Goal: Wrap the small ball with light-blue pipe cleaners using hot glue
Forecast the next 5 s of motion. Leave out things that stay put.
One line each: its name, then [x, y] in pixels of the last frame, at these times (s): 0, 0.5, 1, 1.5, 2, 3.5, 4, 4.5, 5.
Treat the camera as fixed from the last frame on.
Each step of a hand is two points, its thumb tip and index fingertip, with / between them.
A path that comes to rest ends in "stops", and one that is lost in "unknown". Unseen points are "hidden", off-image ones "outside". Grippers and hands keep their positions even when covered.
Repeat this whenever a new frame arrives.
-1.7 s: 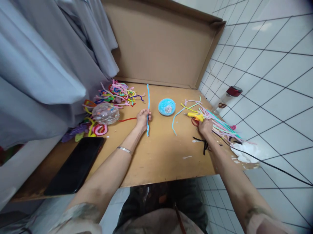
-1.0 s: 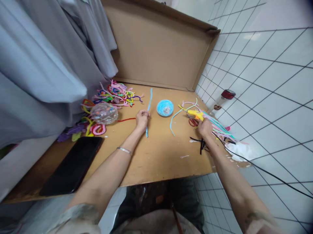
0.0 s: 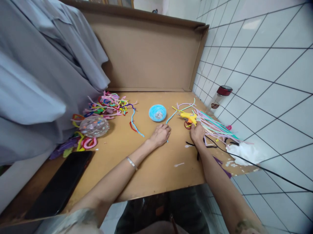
yellow hot glue gun: [190, 117] [191, 115] [189, 112] [185, 111] [186, 114] [189, 122] stops
small bunch of bent pink, yellow and green pipe cleaners: [184, 107] [184, 107] [184, 107] [184, 107] [184, 107] [184, 108] [185, 105] [202, 87] [211, 122]
left hand: [170, 133]/[171, 133] [184, 127]/[185, 130] [198, 124]/[195, 123] [193, 123]/[190, 124] [195, 124]/[191, 126] [197, 130]/[196, 133] [196, 130]/[196, 132] unknown
right hand: [193, 124]/[195, 123] [195, 124]/[196, 120] [190, 128]/[191, 117] [199, 124]/[197, 122] [205, 125]/[204, 124] [188, 110]/[181, 104] [179, 112]/[179, 110] [212, 87]/[210, 84] [232, 138]/[227, 138]

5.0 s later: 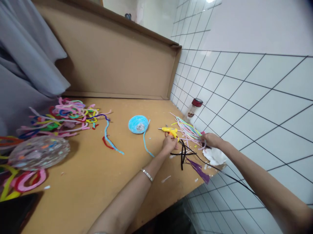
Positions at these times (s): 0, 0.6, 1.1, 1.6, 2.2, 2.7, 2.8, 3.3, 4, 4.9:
yellow hot glue gun: [171, 131] [171, 131] [171, 130] [171, 131] [172, 132] [171, 130] [171, 130] [169, 124] [177, 103] [170, 128]
left hand: [178, 138]/[177, 138] [178, 138]/[177, 138] [178, 139]/[176, 138] [177, 140]/[175, 138] [168, 138]/[169, 137] stops
right hand: [206, 142]/[202, 143] [193, 126]/[192, 126] [179, 126]/[177, 126] [181, 123]/[178, 122] [187, 137]/[186, 137] [175, 134]/[178, 137] [173, 135]/[175, 138] [173, 130]/[173, 128] [183, 114]/[182, 110] [176, 132]/[174, 132]

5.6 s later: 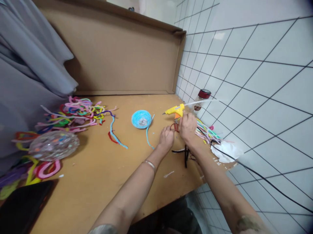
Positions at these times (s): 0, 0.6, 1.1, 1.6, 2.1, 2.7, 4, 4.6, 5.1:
yellow hot glue gun: [177, 110] [179, 122] [177, 123] stops
light-blue pipe cleaner: [112, 132] [112, 132] [112, 132] [112, 132] [113, 134] [119, 147] [121, 166] [131, 156] [128, 161]
left hand: [172, 132]/[174, 132] [172, 133]/[174, 133] [173, 134]/[174, 132] [150, 123]/[152, 123] [112, 132]/[111, 132] [115, 129]/[114, 130] [144, 132]/[144, 136] [146, 133]/[145, 135] [146, 134]/[145, 136]
right hand: [182, 118]/[182, 113] [183, 127]/[182, 126] [183, 128]/[181, 127] [183, 120]/[180, 116] [124, 147]/[126, 147] [132, 151]/[132, 154] [141, 130]/[142, 130] [150, 125]/[148, 127] [146, 130]/[146, 129]

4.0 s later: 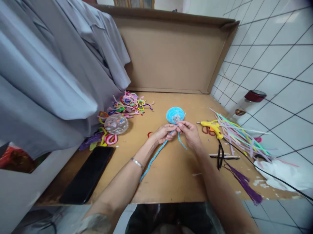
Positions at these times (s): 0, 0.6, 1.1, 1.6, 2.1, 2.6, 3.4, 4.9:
light-blue pipe cleaner: [158, 152] [167, 147] [164, 150] [164, 150] [167, 149] [171, 155] [172, 159] [189, 149]
left hand: [179, 127]/[178, 131] [182, 128]/[179, 130] [182, 129]/[179, 131] [182, 131]/[180, 132] [184, 128]/[182, 132] [187, 129]/[184, 133] [186, 130]/[184, 135] [196, 139]/[191, 143]
right hand: [177, 125]/[177, 125] [186, 122]/[183, 124] [182, 126]/[180, 125] [182, 127]/[181, 126] [183, 126]/[186, 127] [187, 121]/[185, 126] [182, 126]/[182, 130] [192, 120]/[193, 125]

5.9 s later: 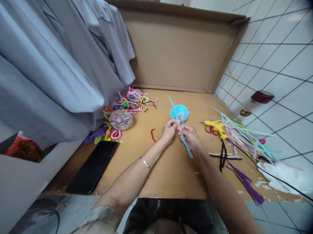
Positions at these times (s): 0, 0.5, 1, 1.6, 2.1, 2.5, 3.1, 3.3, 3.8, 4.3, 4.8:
light-blue pipe cleaner: [179, 128] [173, 125] [178, 118] [166, 116] [170, 113] [169, 112] [168, 111] [167, 108] [166, 104] [167, 108] [168, 109]
left hand: [180, 121]/[179, 126] [172, 116]/[171, 120] [181, 118]/[179, 122] [169, 113]/[167, 116] [176, 117]/[176, 121] [176, 116]/[175, 122] [174, 114]/[173, 122] [174, 114]/[174, 121] [179, 119]/[173, 125] [178, 121]/[174, 125] [180, 123]/[177, 128]
right hand: [177, 128]/[179, 130] [173, 131]/[175, 133] [175, 128]/[178, 132] [170, 133]/[173, 135] [174, 129]/[176, 133] [180, 123]/[175, 133] [174, 129]/[175, 136] [175, 128]/[175, 135] [176, 128]/[177, 135] [179, 125]/[177, 130] [177, 125]/[177, 130]

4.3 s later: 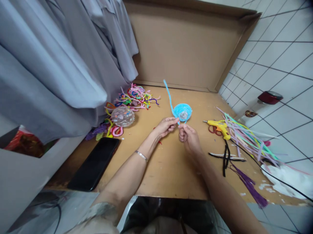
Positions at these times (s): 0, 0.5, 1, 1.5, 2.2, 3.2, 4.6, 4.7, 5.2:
light-blue pipe cleaner: [171, 106] [173, 108] [171, 109] [173, 108] [175, 111] [169, 121] [168, 134] [168, 135] [188, 103]
left hand: [182, 120]/[178, 124] [184, 123]/[180, 127] [177, 113]/[177, 117] [178, 114]/[176, 119] [179, 114]/[177, 119] [172, 112]/[173, 114] [168, 112]/[167, 113] [168, 112]/[167, 113] [167, 109]/[170, 112]
right hand: [183, 124]/[181, 129] [181, 124]/[180, 129] [180, 126]/[181, 132] [177, 130]/[180, 135] [179, 129]/[175, 124] [169, 140]/[164, 138] [159, 158]/[162, 164] [156, 159]/[161, 164] [175, 146]/[170, 145]

